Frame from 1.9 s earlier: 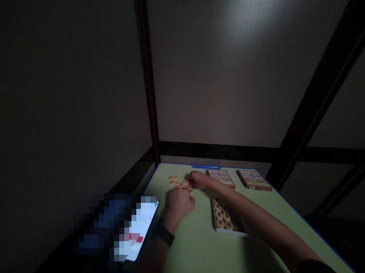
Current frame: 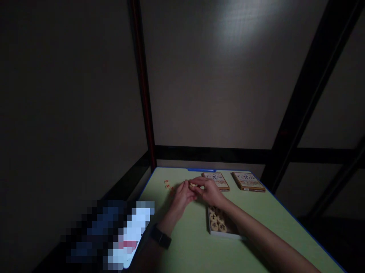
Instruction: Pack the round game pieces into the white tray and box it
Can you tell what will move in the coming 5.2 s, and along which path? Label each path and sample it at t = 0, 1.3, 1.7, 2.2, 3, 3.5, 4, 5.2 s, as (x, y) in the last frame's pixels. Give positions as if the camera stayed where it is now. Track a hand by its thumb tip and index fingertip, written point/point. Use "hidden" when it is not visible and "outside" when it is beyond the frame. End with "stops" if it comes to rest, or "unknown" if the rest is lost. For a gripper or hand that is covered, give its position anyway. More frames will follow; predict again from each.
round wooden piece with red character: (193, 186) (218, 196) (218, 197) (220, 196) (219, 200) (220, 199) (224, 207) (223, 207)
left hand: (189, 179)/(193, 184) (217, 196)/(212, 194) (219, 198)/(212, 195) (218, 196)/(212, 194) (221, 200)/(216, 197) (223, 199)/(214, 198) (216, 200)/(213, 198) (218, 205)/(222, 207)
right hand: (192, 186)/(186, 183) (213, 201)/(215, 194) (213, 202)/(214, 195) (216, 198)/(214, 192) (215, 205)/(213, 195) (219, 203)/(215, 194) (228, 204)/(230, 209) (231, 208)/(226, 208)

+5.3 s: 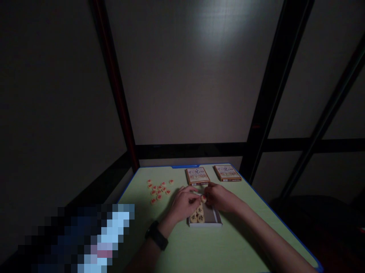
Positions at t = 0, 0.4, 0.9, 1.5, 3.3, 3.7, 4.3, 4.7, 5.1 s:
round wooden piece with red character: hidden hidden hidden hidden hidden hidden hidden (170, 198) (178, 194)
left hand: (199, 199)/(203, 203) (200, 199)/(206, 201) (196, 194)/(201, 191) (165, 187)/(165, 181) (152, 189)/(157, 188) unknown
right hand: (210, 199)/(206, 199) (210, 200)/(205, 199) (208, 198)/(204, 197) (204, 193)/(204, 195) (172, 189)/(166, 193) (169, 190)/(166, 192) (162, 193)/(158, 189) (178, 205)/(171, 205) (181, 197)/(178, 194)

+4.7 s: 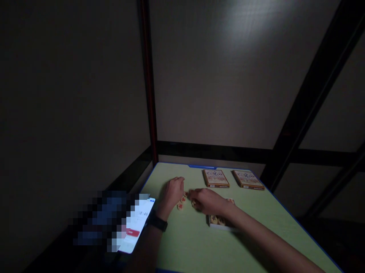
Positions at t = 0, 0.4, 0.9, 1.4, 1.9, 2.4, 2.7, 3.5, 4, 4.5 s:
round wooden piece with red character: (189, 195) (198, 193) (227, 199) (222, 202) hidden hidden hidden hidden hidden hidden
round wooden piece with red character: hidden hidden (204, 190) (205, 194) (209, 196) (215, 199) (224, 206) hidden hidden hidden
left hand: (181, 182)/(185, 180) (195, 184)/(198, 187) (207, 191)/(206, 191) (210, 194)/(206, 194) (212, 196)/(207, 193) (209, 191)/(202, 194) (199, 180)/(193, 187) (176, 175)/(177, 179) (183, 188)/(178, 185) (179, 190)/(174, 183)
right hand: (197, 204)/(190, 202) (200, 196)/(198, 193) (227, 200)/(223, 199) (226, 210)/(221, 210) (223, 207)/(217, 204) (216, 202)/(216, 203) (229, 210)/(225, 208) (229, 204)/(222, 199) (197, 193)/(193, 194) (198, 193)/(192, 192)

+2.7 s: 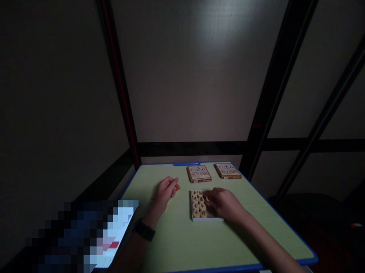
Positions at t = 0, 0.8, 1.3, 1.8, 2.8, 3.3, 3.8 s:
left hand: (180, 178)/(176, 185) (159, 176)/(160, 180) (167, 188)/(162, 185) (163, 191)/(158, 184) (164, 192)/(173, 186) (157, 192)/(163, 186) (155, 190)/(160, 184)
right hand: (210, 202)/(207, 201) (210, 196)/(204, 193) (180, 191)/(176, 193) (182, 190)/(176, 191) (181, 189)/(175, 190) (182, 192)/(177, 194) unknown

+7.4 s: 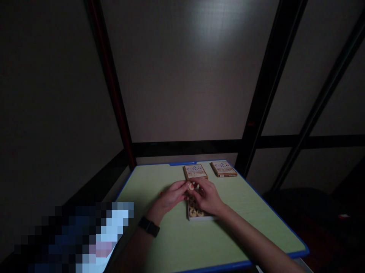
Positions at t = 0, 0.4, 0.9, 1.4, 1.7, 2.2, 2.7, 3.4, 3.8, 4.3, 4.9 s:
round wooden piece with red character: (191, 186) (199, 186) (204, 198) (204, 199) hidden hidden hidden hidden hidden hidden hidden
round wooden piece with red character: hidden (192, 187) (191, 184) (191, 186) (194, 188) (208, 193) (205, 197) hidden hidden hidden hidden
left hand: (190, 185)/(193, 185) (195, 187)/(196, 186) (193, 185)/(193, 185) (194, 185)/(193, 185) (194, 186)/(195, 189) (187, 177)/(187, 181) (171, 172)/(173, 176) (161, 186)/(164, 189) (162, 192)/(166, 193) (158, 192)/(165, 192) (157, 194)/(164, 192)
right hand: (190, 189)/(188, 183) (200, 188)/(198, 185) (212, 201)/(208, 201) (212, 198)/(207, 196) (202, 195)/(197, 187) (210, 194)/(208, 192) (212, 199)/(207, 195) (176, 190)/(173, 191) (177, 190)/(173, 191) (176, 189)/(173, 189) (178, 192)/(174, 194)

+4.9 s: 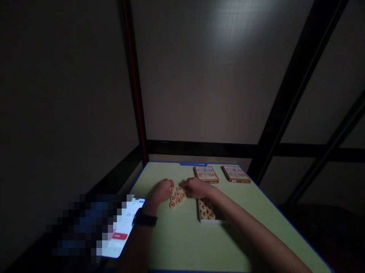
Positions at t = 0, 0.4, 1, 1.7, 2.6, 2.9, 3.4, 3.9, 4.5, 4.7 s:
round wooden piece with red character: (172, 189) (172, 189) (172, 189) (172, 189) (173, 184) (173, 184) (180, 184) (192, 184) (198, 188) hidden
round wooden piece with red character: hidden hidden hidden hidden hidden hidden (186, 190) (201, 187) hidden hidden
left hand: (167, 190)/(174, 190) (168, 190)/(174, 190) (168, 191)/(175, 190) (170, 190)/(174, 190) (171, 186)/(175, 185) (171, 185)/(176, 184) (179, 185)/(183, 185) (198, 191)/(194, 183) (201, 191)/(200, 189) (201, 192)/(198, 188)
right hand: (188, 191)/(184, 193) (188, 190)/(183, 191) (187, 188)/(185, 190) (187, 189)/(182, 190) (189, 192)/(186, 194) (186, 196)/(182, 196) (189, 192)/(187, 194) (202, 189)/(198, 186) (196, 194)/(199, 191) (195, 196)/(196, 189)

